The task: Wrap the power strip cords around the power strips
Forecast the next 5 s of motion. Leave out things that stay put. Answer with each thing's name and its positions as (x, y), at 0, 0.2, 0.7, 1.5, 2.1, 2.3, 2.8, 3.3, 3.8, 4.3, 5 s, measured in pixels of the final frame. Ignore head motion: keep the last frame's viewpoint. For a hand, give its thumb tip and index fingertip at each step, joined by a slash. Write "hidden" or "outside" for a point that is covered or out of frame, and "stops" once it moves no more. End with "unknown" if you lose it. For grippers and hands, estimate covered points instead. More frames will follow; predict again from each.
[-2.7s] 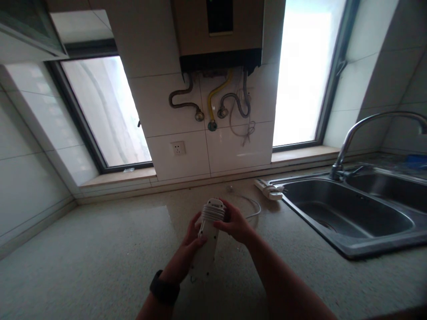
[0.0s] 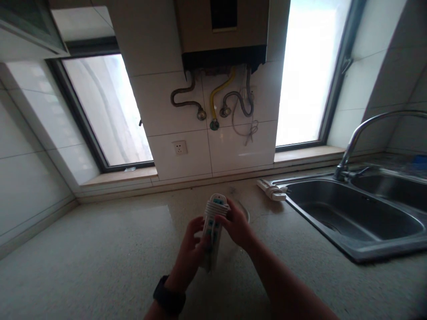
white power strip with cord: (213, 231) (212, 224) (206, 222) (199, 227) (200, 231) (199, 235) (191, 231) (188, 235) (189, 284) outside outside
left hand: (207, 235)/(205, 219) (209, 236)/(205, 216) (200, 237)/(198, 209) (205, 237)/(193, 210) (206, 231)/(198, 214) (200, 226)/(202, 219) (194, 221)/(184, 211) (191, 219)/(192, 221) (167, 245)/(212, 250) outside outside
right hand: (215, 217)/(219, 199) (214, 214)/(223, 197) (209, 223)/(215, 199) (215, 224)/(214, 201) (214, 224)/(209, 207) (212, 224)/(206, 208) (214, 224)/(211, 216) (220, 233)/(210, 225) (240, 262)/(248, 272) outside outside

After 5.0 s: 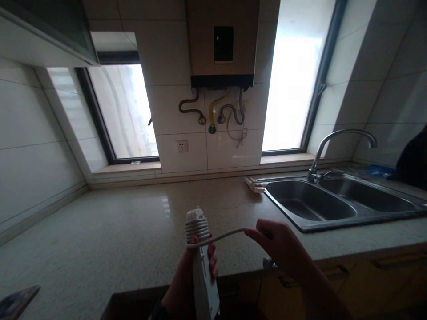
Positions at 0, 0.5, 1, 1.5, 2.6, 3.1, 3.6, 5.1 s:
white power strip with cord: (202, 262) (190, 237) (187, 214) (186, 225) (204, 267) (199, 248) (199, 242) (187, 251)
left hand: (195, 237)/(211, 238) (194, 222)/(193, 220) (197, 213)/(184, 208) (192, 204)/(196, 214) (211, 246)/(213, 258) (204, 234)/(205, 232) (196, 232)/(194, 222) (184, 235)/(197, 243)
right hand: (244, 229)/(266, 243) (240, 235)/(264, 245) (221, 246)/(244, 261) (231, 250)/(252, 266) (252, 240)/(267, 251) (254, 230)/(271, 245) (238, 224)/(255, 240) (240, 268)/(248, 280)

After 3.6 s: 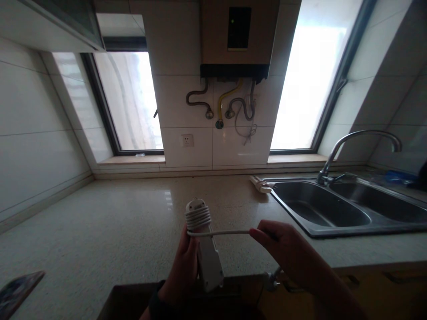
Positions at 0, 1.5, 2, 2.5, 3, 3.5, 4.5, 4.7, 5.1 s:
white power strip with cord: (204, 244) (192, 254) (227, 299) (238, 280) (212, 243) (231, 265) (196, 258) (195, 249) (185, 230)
left hand: (202, 233)/(199, 222) (189, 236)/(202, 244) unknown
right hand: (249, 229)/(268, 248) (250, 278)/(259, 292) (246, 263)/(258, 269) (214, 240)/(224, 230) (225, 235)/(228, 242) (230, 205)/(229, 211) (262, 211)/(260, 218) (271, 211)/(269, 217) (272, 218)/(268, 226)

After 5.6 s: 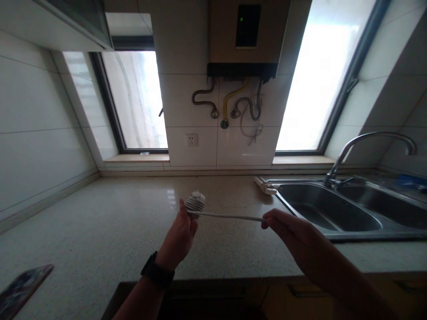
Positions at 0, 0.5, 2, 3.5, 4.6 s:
white power strip with cord: (191, 219) (193, 227) (231, 270) (217, 245) (217, 238)
left hand: (195, 219)/(185, 200) (205, 216)/(198, 206) (234, 282)/(236, 263) (220, 222)/(214, 224) (222, 224)/(217, 216)
right hand: (267, 218)/(262, 229) (266, 236)/(265, 248) (229, 238)/(235, 230) (227, 237)/(228, 222) (233, 229)/(227, 224)

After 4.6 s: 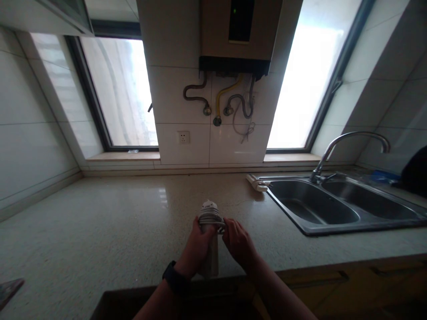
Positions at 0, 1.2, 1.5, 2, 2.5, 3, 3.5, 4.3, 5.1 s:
white power strip with cord: (209, 238) (202, 211) (202, 214) (202, 220) (203, 219) (201, 220) (203, 218) stops
left hand: (215, 225)/(210, 216) (202, 201)/(205, 201) (202, 201)/(207, 204) (206, 204)/(213, 210) (204, 204)/(208, 210) (203, 208)/(204, 208) (205, 209)/(201, 201) (204, 207)/(200, 199) (206, 211)/(198, 198)
right hand: (226, 229)/(220, 224) (213, 205)/(209, 194) (211, 204)/(207, 194) (214, 206)/(208, 203) (210, 210)/(207, 200) (210, 210)/(207, 210) (213, 204)/(217, 209) (216, 210)/(220, 208) (215, 210)/(211, 206)

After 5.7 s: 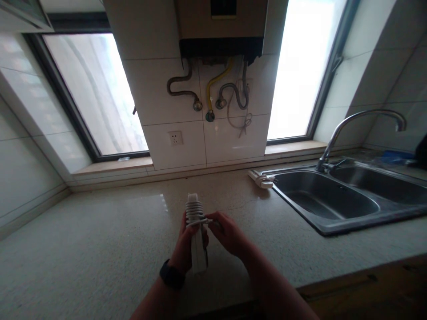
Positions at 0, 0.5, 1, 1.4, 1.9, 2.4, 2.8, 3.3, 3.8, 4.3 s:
white power strip with cord: (196, 232) (204, 232) (202, 223) (199, 220) (204, 228) (205, 231) (204, 234) (202, 234) (203, 237) (197, 226)
left hand: (199, 223)/(195, 213) (204, 218)/(204, 216) (213, 225)/(208, 211) (206, 220)/(203, 217) (210, 228)/(209, 222) (212, 234)/(210, 221) (212, 240)/(211, 228) (204, 235)/(210, 229) (204, 232)/(207, 231) (204, 229)/(200, 219)
right hand: (210, 227)/(205, 220) (215, 223)/(214, 224) (208, 222)/(208, 217) (210, 220)/(210, 218) (217, 224)/(212, 216) (219, 226)/(214, 221) (218, 235)/(215, 232) (217, 230)/(212, 225) (216, 232)/(215, 229) (215, 236)/(206, 220)

